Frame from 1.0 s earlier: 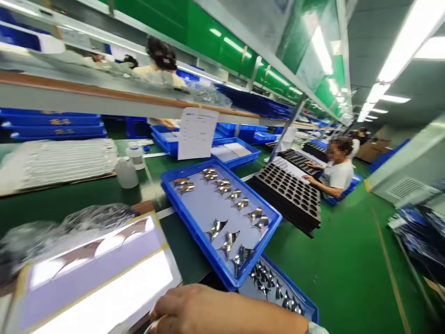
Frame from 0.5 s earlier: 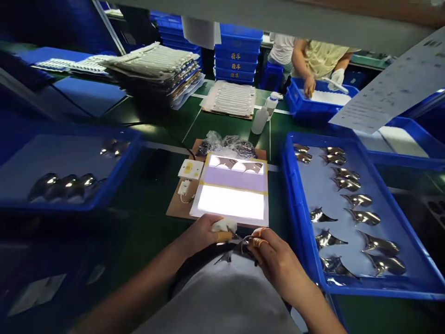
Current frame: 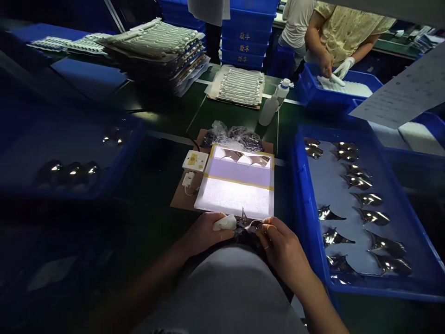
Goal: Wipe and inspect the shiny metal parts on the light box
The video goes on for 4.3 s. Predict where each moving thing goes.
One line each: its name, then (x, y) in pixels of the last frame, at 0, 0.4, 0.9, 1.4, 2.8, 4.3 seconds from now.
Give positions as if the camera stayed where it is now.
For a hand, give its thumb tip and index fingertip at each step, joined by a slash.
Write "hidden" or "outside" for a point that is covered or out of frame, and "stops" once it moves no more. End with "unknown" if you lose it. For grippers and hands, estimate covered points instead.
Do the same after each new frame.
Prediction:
white wiping cloth: (225, 223) (220, 213) (222, 185) (211, 198) (228, 175) (193, 203)
shiny curved metal part: hidden (239, 221) (230, 188) (230, 188) (233, 178) (229, 184)
shiny curved metal part: (247, 225) (246, 229) (234, 235) (236, 218) (232, 199) (226, 200)
left hand: (236, 235)/(230, 232) (227, 223)/(223, 222) (217, 193)/(222, 189) (219, 209)/(217, 199) (222, 184)/(228, 178) (198, 208)/(196, 198)
right hand: (260, 232)/(260, 238) (257, 234)/(257, 242) (251, 235)/(247, 243) (244, 220)/(241, 216) (236, 201)/(238, 206) (233, 192)/(236, 194)

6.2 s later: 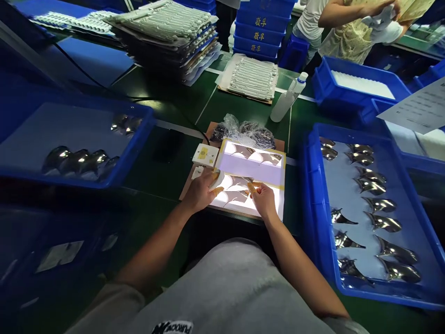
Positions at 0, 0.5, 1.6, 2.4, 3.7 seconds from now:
white wiping cloth: (218, 179) (227, 175) (225, 200) (229, 175) (221, 182)
left hand: (221, 188)/(221, 178) (225, 186)/(228, 178) (227, 207)/(228, 196) (229, 187)/(230, 179) (225, 192)/(224, 182)
right hand: (247, 185)/(250, 190) (249, 188)/(249, 192) (244, 186)/(244, 189) (244, 194)/(248, 201) (248, 193)/(250, 186)

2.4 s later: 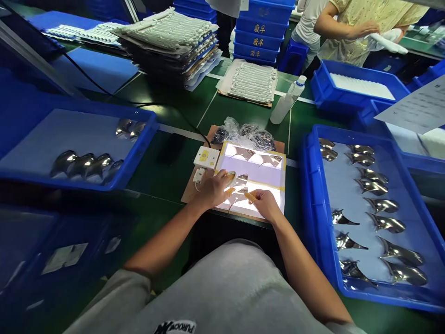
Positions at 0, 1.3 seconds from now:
white wiping cloth: (230, 176) (222, 183)
right hand: (245, 195)/(249, 202) (249, 193)/(250, 187)

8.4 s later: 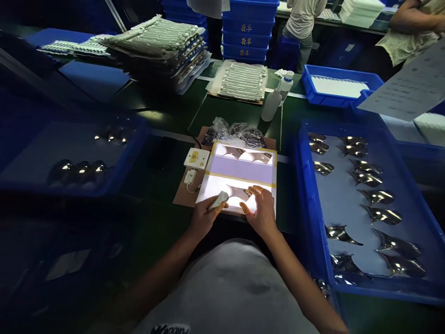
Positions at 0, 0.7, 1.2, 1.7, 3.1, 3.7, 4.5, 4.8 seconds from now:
white wiping cloth: (218, 199) hidden hidden (247, 196) (279, 219) (277, 210) (280, 214) (280, 212)
shiny curved metal part: (239, 194) (238, 186) (251, 194) (271, 204) (286, 212) (283, 219) stops

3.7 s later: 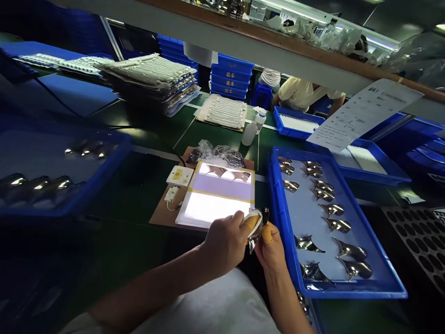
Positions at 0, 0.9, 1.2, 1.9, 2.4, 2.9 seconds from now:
white wiping cloth: (254, 221) (256, 224) (256, 223) (231, 214) (211, 210) (199, 210)
shiny curved metal part: (258, 227) (259, 226) (259, 226) (258, 217) (232, 217) (219, 208)
left hand: (241, 233)/(250, 228) (244, 231)/(253, 227) (243, 230)/(253, 226) (238, 224)/(238, 230) (218, 213)/(218, 210) (196, 221)/(203, 210)
right hand: (263, 228)/(255, 229) (266, 226)/(255, 226) (266, 227)/(254, 227) (267, 218)/(258, 214) (239, 223)/(237, 207) (228, 221)/(233, 203)

